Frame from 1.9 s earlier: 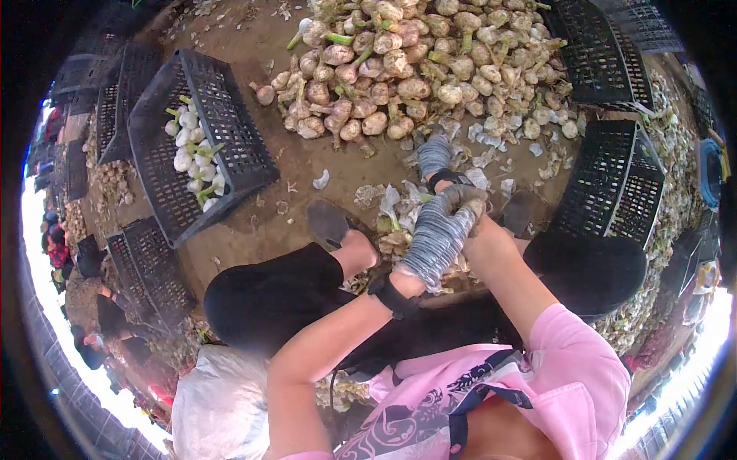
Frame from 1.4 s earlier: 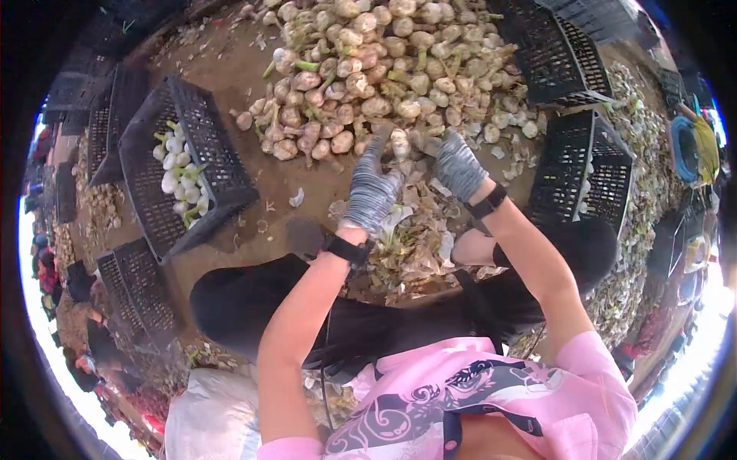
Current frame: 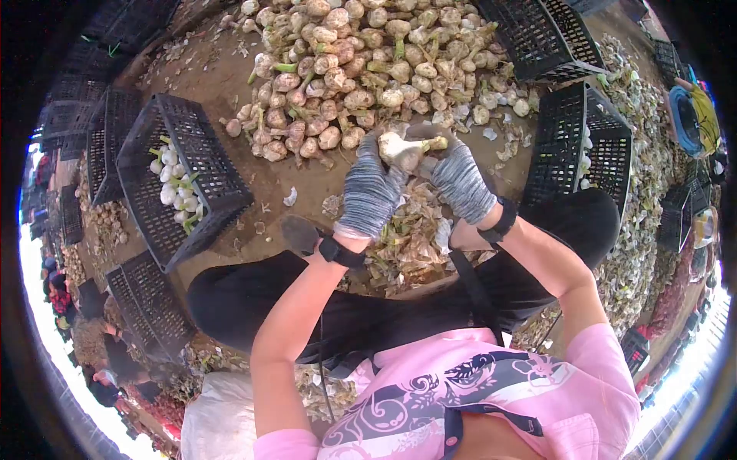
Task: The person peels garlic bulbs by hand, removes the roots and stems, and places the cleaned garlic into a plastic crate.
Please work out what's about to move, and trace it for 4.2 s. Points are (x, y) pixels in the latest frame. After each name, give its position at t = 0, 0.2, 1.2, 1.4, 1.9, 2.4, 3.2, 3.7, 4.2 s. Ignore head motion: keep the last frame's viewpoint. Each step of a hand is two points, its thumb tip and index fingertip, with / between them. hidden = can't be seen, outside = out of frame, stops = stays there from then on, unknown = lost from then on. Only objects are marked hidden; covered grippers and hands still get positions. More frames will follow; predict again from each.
small garlic bulb with green stem: (398, 151) (398, 159) (408, 144) (397, 145) (380, 144) (388, 147) (407, 156) (604, 144) hidden
left hand: (408, 152)/(389, 133) (394, 141)/(390, 147) (404, 155)/(401, 134) (388, 148)/(384, 133) (367, 146)/(380, 139) (374, 152)/(389, 149) (389, 159)/(395, 158) (416, 179)/(421, 178) (403, 172)/(408, 172)
right hand: (411, 158)/(411, 141) (415, 164)/(413, 159) (441, 139)/(433, 131) (435, 152)/(428, 138) (439, 199)/(433, 182) (434, 142)/(435, 135) (412, 172)/(411, 142) (569, 122)/(552, 113) (434, 84)/(444, 89)

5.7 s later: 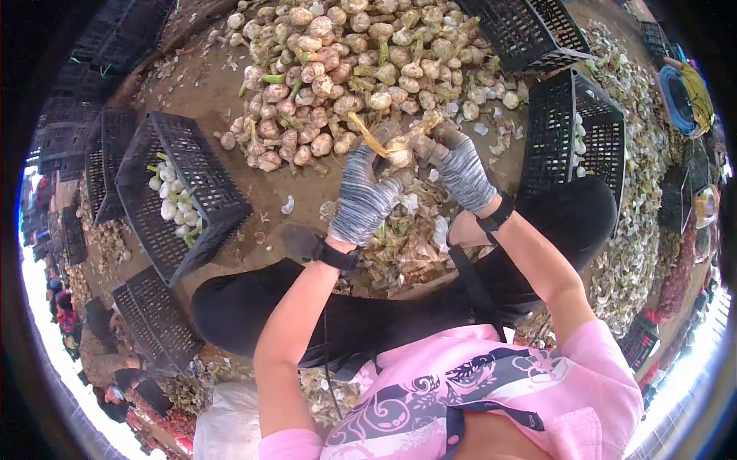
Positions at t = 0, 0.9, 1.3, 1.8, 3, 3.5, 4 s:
garlic bulb with thin stem: (398, 152) (394, 150) (381, 171) (393, 164) (404, 164) (405, 168) (387, 157)
left hand: (412, 173)/(396, 134) (401, 159)/(397, 133) (361, 140)/(391, 158) (399, 162)/(393, 150) (403, 165)/(400, 146) (398, 165)/(397, 149) (370, 154)/(379, 144)
right hand: (418, 142)/(417, 141) (420, 151)/(417, 139) (407, 187)/(398, 166) (422, 158)/(417, 139) (417, 173)/(419, 150) (432, 148)/(431, 141) (418, 180)/(414, 167)

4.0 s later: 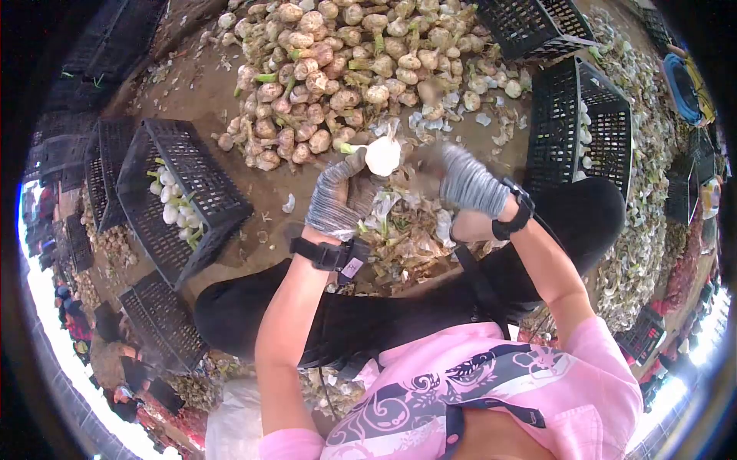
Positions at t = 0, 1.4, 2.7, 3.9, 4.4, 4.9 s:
garlic bulb with thin stem: (383, 155) (603, 128) hidden hidden hidden hidden
garlic bulb with brown root base: hidden hidden (393, 148) (385, 167) (396, 160) (405, 154)
left hand: (363, 156)/(373, 144) (397, 172)/(401, 165) (391, 156)/(391, 127) (367, 135)/(388, 164) (391, 152)/(398, 145) (387, 149)/(400, 139)
right hand: (415, 180)/(412, 166) (467, 67)/(460, 63) (420, 143)/(417, 122) (410, 175)/(405, 158) (422, 161)/(417, 155) (436, 145)/(422, 142)

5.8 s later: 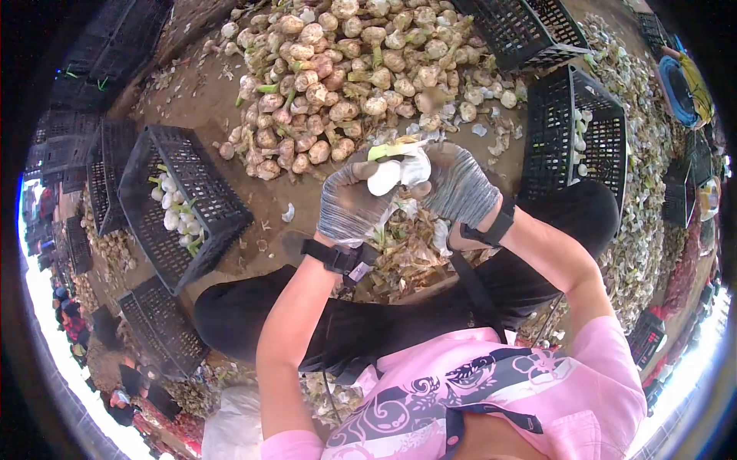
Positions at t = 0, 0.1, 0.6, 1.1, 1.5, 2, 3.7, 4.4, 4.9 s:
garlic bulb with brown root base: (385, 177) (381, 176) (346, 168) (365, 162) (375, 162) (387, 165) hidden hidden hidden
garlic bulb with long green stem: hidden hidden hidden hidden hidden hidden (365, 139) (378, 180) (380, 164)
left hand: (374, 167)/(391, 146) (381, 174)/(392, 156) (349, 161)/(351, 152) (352, 149)/(367, 140) (361, 153)/(386, 145) (376, 155)/(394, 153) (384, 160)/(353, 118) (354, 155)/(364, 165) (381, 155)/(388, 149)
right hand: (425, 153)/(406, 153) (425, 151)/(405, 153) (470, 109)/(441, 107) (405, 187)/(401, 156) (416, 193)/(408, 182) (424, 148)/(408, 142) (388, 134)/(384, 129) (407, 186)/(398, 169) (430, 155)/(416, 144)

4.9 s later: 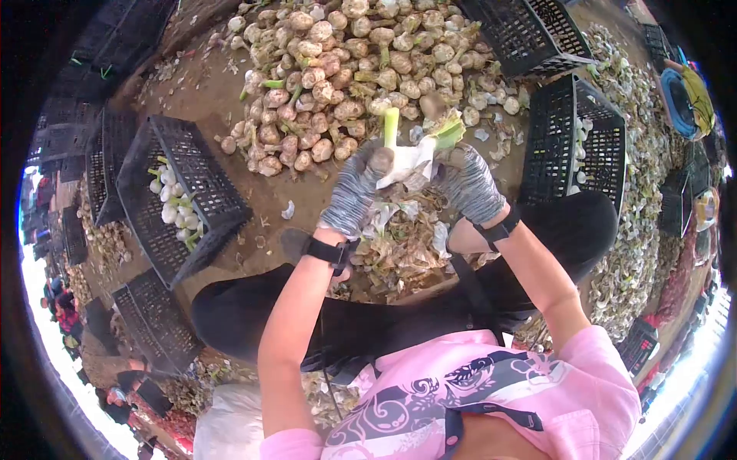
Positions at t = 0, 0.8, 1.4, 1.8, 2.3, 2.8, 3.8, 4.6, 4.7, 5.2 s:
garlic bulb with long green stem: (389, 163) (377, 143) (384, 152) (381, 152) (380, 159) (204, 192) hidden hidden hidden hidden
large garlic bulb with thick stem: hidden hidden hidden hidden hidden hidden (360, 137) (371, 154) (365, 157) (387, 158)
left hand: (392, 155)/(397, 150) (358, 147)/(357, 141) (374, 153)/(367, 148) (362, 148)/(359, 150) (355, 153)/(361, 151) (201, 188)/(208, 172) (385, 158)/(356, 121) (349, 141)/(363, 142) (337, 135)/(363, 142) (385, 155)/(378, 142)
right hand: (439, 158)/(425, 146) (461, 172)/(434, 166) (425, 144)/(427, 137) (429, 144)/(422, 137) (419, 138)/(418, 130) (442, 139)/(443, 137) (408, 121)/(398, 121) (394, 163)/(392, 151) (391, 169)/(389, 155) (405, 169)/(400, 158)

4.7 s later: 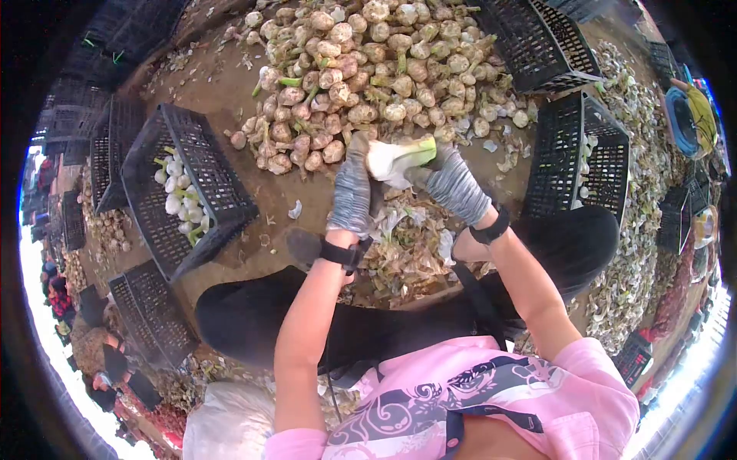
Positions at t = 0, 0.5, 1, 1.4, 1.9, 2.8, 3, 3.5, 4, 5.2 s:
large garlic bulb with thick stem: (385, 160) (406, 163) (402, 169) (413, 179) (374, 149) (184, 188) (190, 179) hidden hidden hidden
left hand: (359, 137)/(383, 145) (407, 159)/(399, 147) (404, 164)/(391, 151) (389, 172)/(396, 154) (354, 147)/(363, 140) (179, 198)/(192, 170) (186, 177)/(204, 156) (385, 174)/(371, 161) (416, 190)/(390, 142) (375, 166)/(371, 152)
right hand: (410, 174)/(408, 160) (422, 175)/(418, 163) (435, 170)/(425, 162) (448, 146)/(431, 145) (422, 196)/(422, 181) (443, 156)/(448, 155) (448, 140)/(452, 145) (395, 177)/(401, 149) (421, 159)/(419, 145) (417, 190)/(418, 162)

